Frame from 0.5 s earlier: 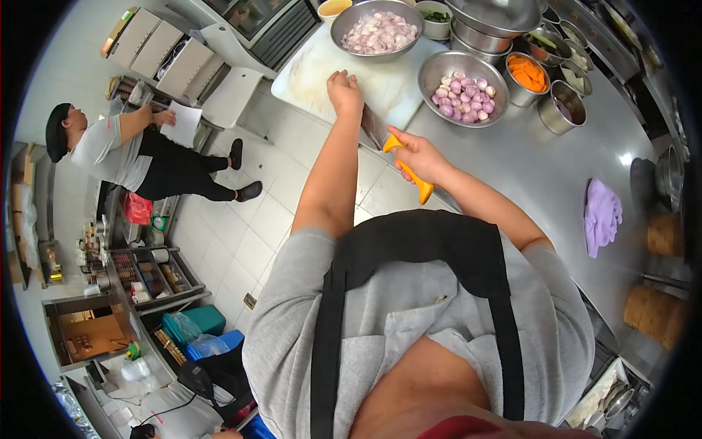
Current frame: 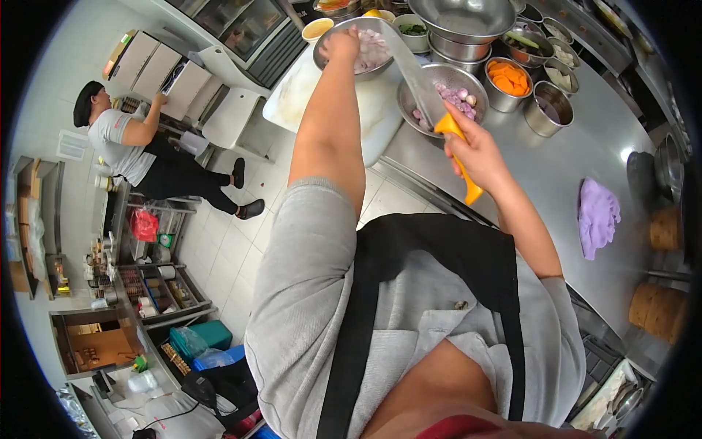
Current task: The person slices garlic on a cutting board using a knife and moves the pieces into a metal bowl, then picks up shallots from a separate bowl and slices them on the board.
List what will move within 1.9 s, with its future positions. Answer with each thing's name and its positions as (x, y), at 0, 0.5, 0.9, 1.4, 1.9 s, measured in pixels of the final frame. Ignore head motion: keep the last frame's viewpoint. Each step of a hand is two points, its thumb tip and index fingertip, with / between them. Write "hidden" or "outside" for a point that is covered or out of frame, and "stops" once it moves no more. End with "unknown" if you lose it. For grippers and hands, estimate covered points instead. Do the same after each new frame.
kitchen knife with yellow handle: (441, 117) (470, 142) (422, 159) (373, 151) (368, 133)
left hand: (353, 23)/(345, 31) (317, 43)/(311, 41) (307, 98)/(301, 94) (314, 92)/(309, 88) (315, 50)/(300, 42)
right hand: (446, 136)/(442, 103) (481, 167)/(478, 131) (435, 169)/(426, 142) (380, 157)/(377, 137) (376, 145)/(368, 116)

